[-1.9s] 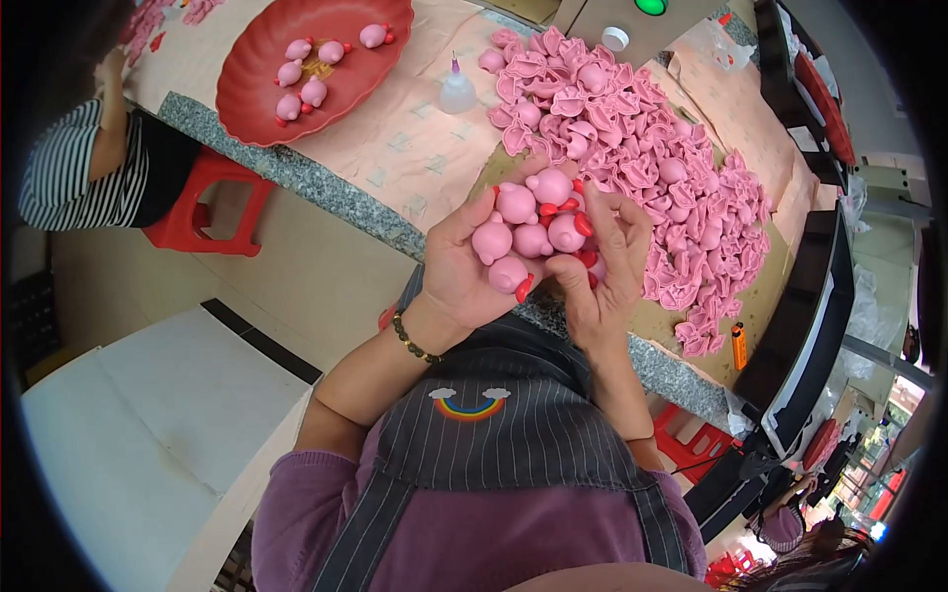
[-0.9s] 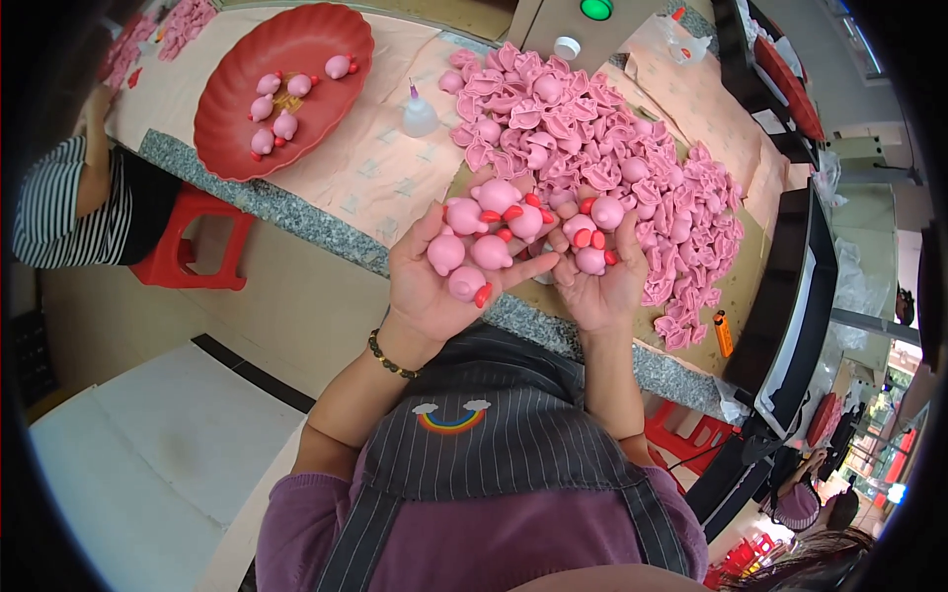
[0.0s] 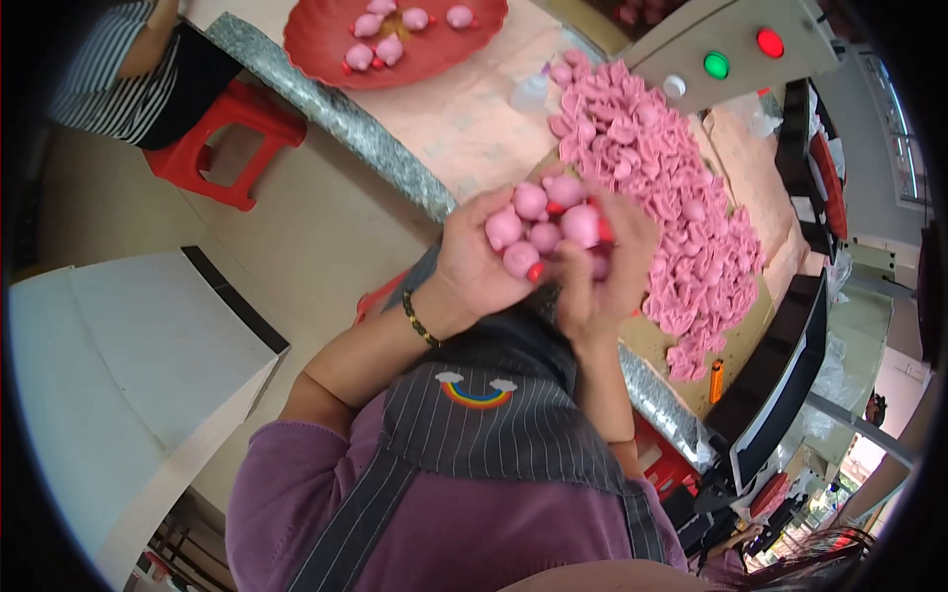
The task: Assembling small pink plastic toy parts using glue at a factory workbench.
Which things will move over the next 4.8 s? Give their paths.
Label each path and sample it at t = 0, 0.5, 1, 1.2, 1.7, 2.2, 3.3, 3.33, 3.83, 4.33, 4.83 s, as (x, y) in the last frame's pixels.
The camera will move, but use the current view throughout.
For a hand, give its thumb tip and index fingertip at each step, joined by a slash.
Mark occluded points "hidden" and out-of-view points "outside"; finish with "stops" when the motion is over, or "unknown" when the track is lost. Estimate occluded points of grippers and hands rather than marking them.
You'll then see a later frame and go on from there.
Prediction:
bunch of round pink toys with red tips: (545, 225) (433, 188) outside outside (648, 2) (627, 13) stops
small glue bottle with purple nozzle: (529, 95) (529, 95) (529, 95) (529, 95) (529, 95) (529, 95) (529, 95) (529, 95) (529, 95) (536, 167) (610, 258)
left hand: (510, 181)/(558, 173) (428, 139)/(483, 113) outside outside (640, 26)/(640, 14) outside outside outside (468, 130)/(476, 121) (519, 187)/(542, 132) (598, 274)/(616, 252)
right hand: (561, 235)/(602, 193) (442, 203)/(471, 118) (629, 176)/(633, 93) (675, 280)/(671, 238) (637, 258)/(626, 250) (626, 252)/(624, 247) (625, 246)/(627, 239) (624, 246)/(627, 239) (561, 162)/(582, 127) (544, 203)/(562, 170) (707, 386)/(721, 368)

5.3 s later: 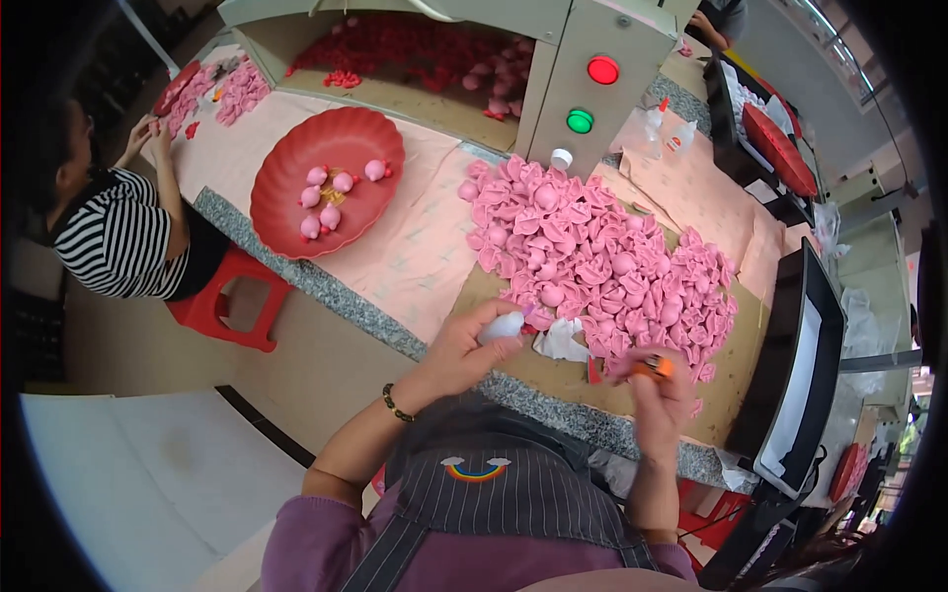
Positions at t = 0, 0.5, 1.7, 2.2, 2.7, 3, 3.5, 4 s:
small glue bottle with purple nozzle: (502, 327) (433, 338) (441, 341) stops
orange lighter: (656, 367) (503, 312) (494, 319) stops
left hand: (514, 344)/(519, 317) (460, 349)/(455, 329) stops
right hand: (641, 373)/(641, 352) (527, 282)/(492, 313) (504, 299)/(498, 332) (505, 299)/(492, 327) stops

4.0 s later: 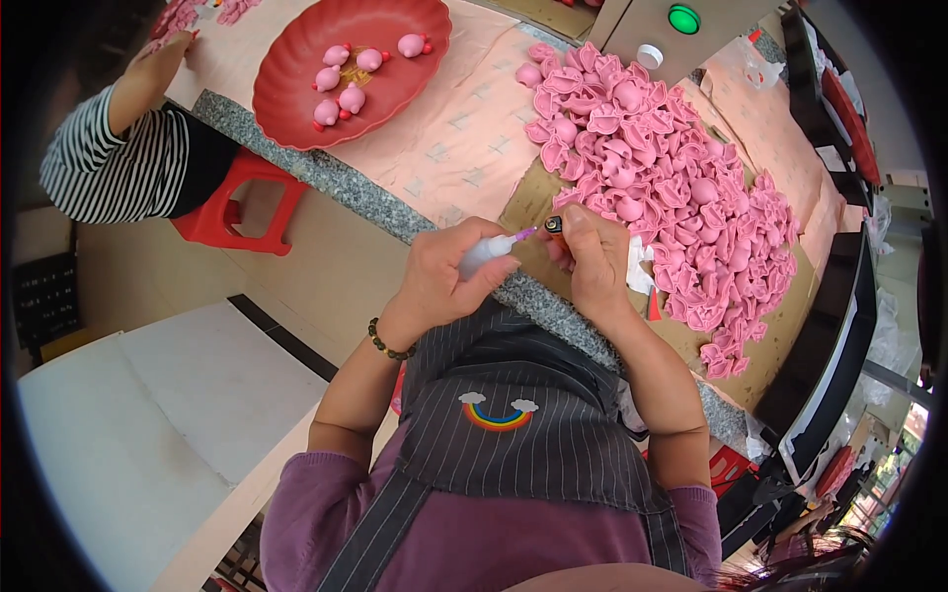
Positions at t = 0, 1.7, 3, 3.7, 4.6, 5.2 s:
small glue bottle with purple nozzle: (487, 252) (484, 253) (595, 270) (599, 278) (616, 299) (614, 276)
orange lighter: (558, 232) (551, 235) (800, 308) stops
pink plastic half shell: hidden hidden hidden hidden (540, 130) (490, 165)
small red plastic piece: hidden hidden hidden (583, 224) (583, 224) (584, 250)
left hand: (510, 260)/(503, 242) (509, 264)/(501, 244) (598, 294)/(597, 229) (519, 84)/(534, 66) (534, 141)/(547, 130) (474, 173)/(500, 151)
right hand: (573, 210)/(547, 241) (566, 213)/(544, 245) (649, 318)/(668, 270) (571, 286)/(585, 262) (595, 280)/(607, 274) (593, 260)/(598, 248)

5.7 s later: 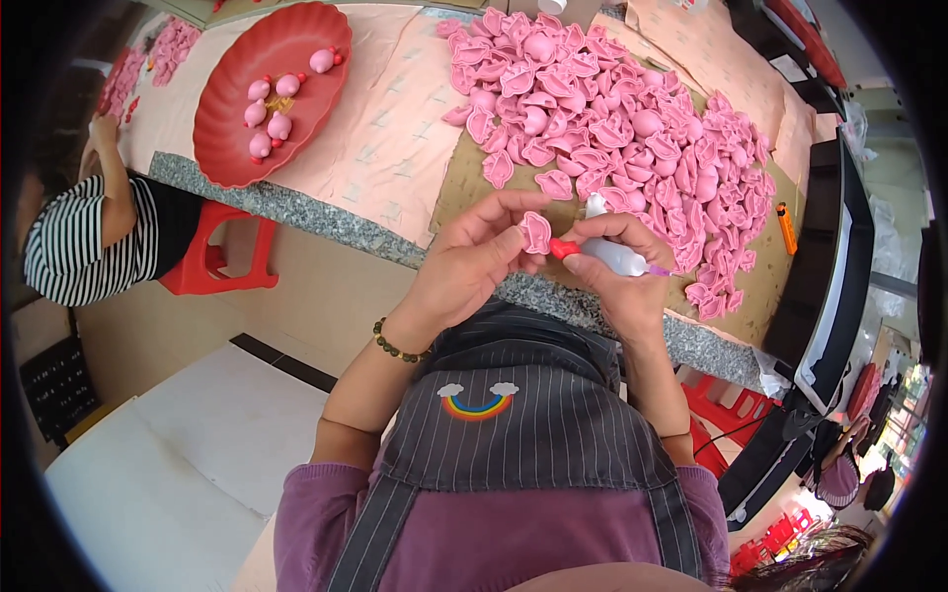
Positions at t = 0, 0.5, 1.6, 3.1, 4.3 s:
small glue bottle with purple nozzle: (615, 258) (636, 262) (620, 279) (622, 262) (614, 274)
pink plastic half shell: (535, 232) (546, 221) (574, 225) (579, 227) (563, 242)
small red plastic piece: (563, 249) (576, 243) (573, 248) (562, 230) (543, 240)
left hand: (523, 226)/(543, 205) (530, 218)/(538, 196) (563, 227)/(569, 216) (558, 242)/(557, 187) (553, 257)/(540, 172)
right hand: (568, 264)/(574, 238) (585, 251)/(595, 236) (579, 254)/(592, 244) (590, 233)/(587, 213) (567, 250)/(571, 233)

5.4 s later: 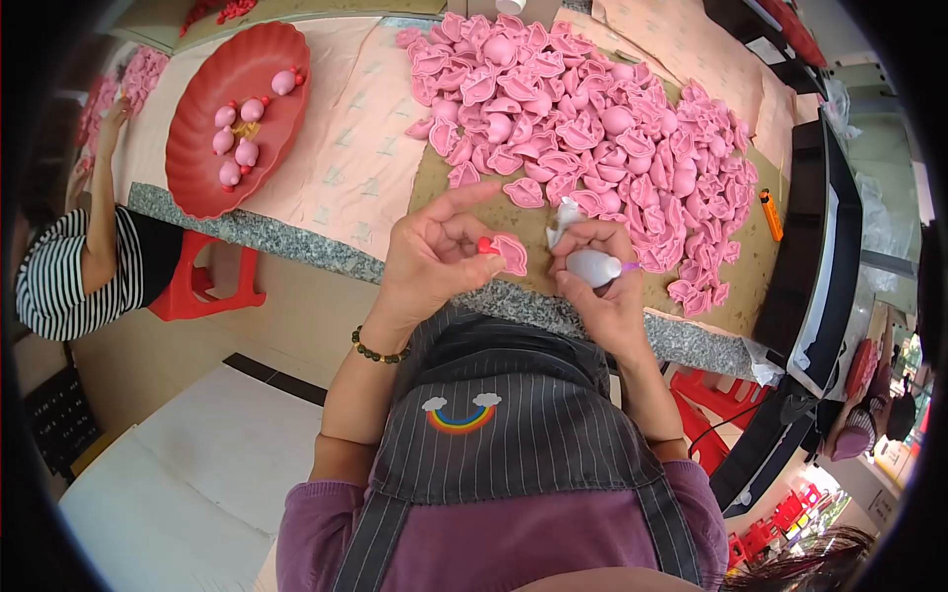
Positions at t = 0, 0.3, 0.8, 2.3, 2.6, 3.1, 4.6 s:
small glue bottle with purple nozzle: (592, 268) (591, 256) (631, 262) (607, 275) (605, 276) (613, 274) (615, 270)
pink plastic half shell: (508, 255) (523, 253) (525, 231) (530, 243) (530, 244) (531, 243) (520, 232)
small red plastic piece: (487, 246) (501, 246) (508, 236) (513, 242) (513, 241) (513, 242) (503, 236)
left hand: (499, 263)/(495, 188) (509, 260)/(515, 201) (512, 249)/(524, 209) (513, 259)/(526, 222) (512, 259)/(525, 222) (515, 260)/(527, 220) (507, 254)/(518, 210)
right hand: (557, 273)/(561, 241) (570, 268)/(579, 218) (617, 278)/(629, 247) (580, 279)/(604, 249) (578, 280)/(602, 250) (586, 275)/(608, 247) (584, 273)/(612, 251)

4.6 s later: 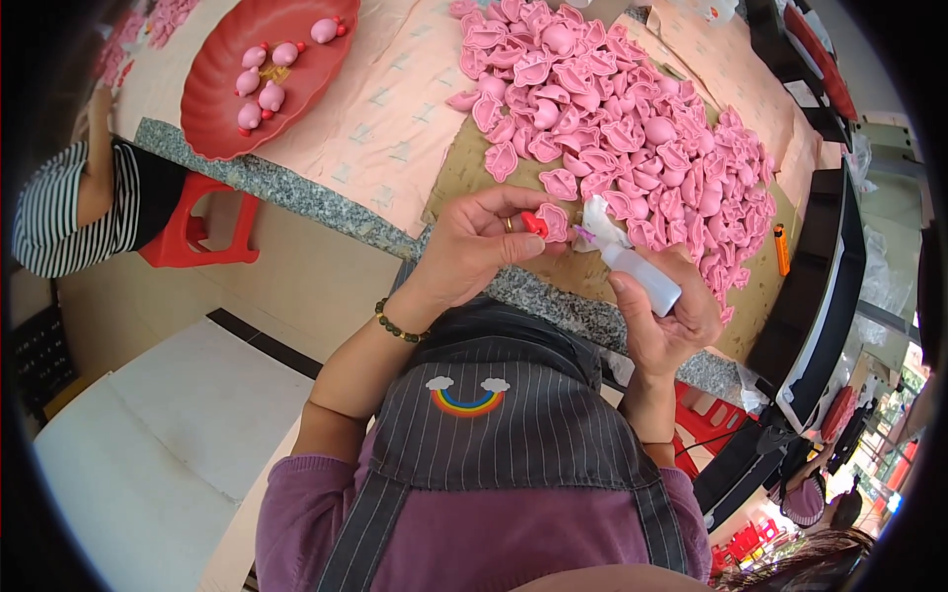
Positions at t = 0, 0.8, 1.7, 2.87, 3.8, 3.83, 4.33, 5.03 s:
right hand: (610, 274)/(641, 257) (602, 285)/(631, 265) (609, 282)/(636, 265) (609, 287)/(637, 267) (610, 287)/(639, 266) (613, 287)/(643, 265) (610, 277)/(639, 255) (613, 294)/(636, 267)

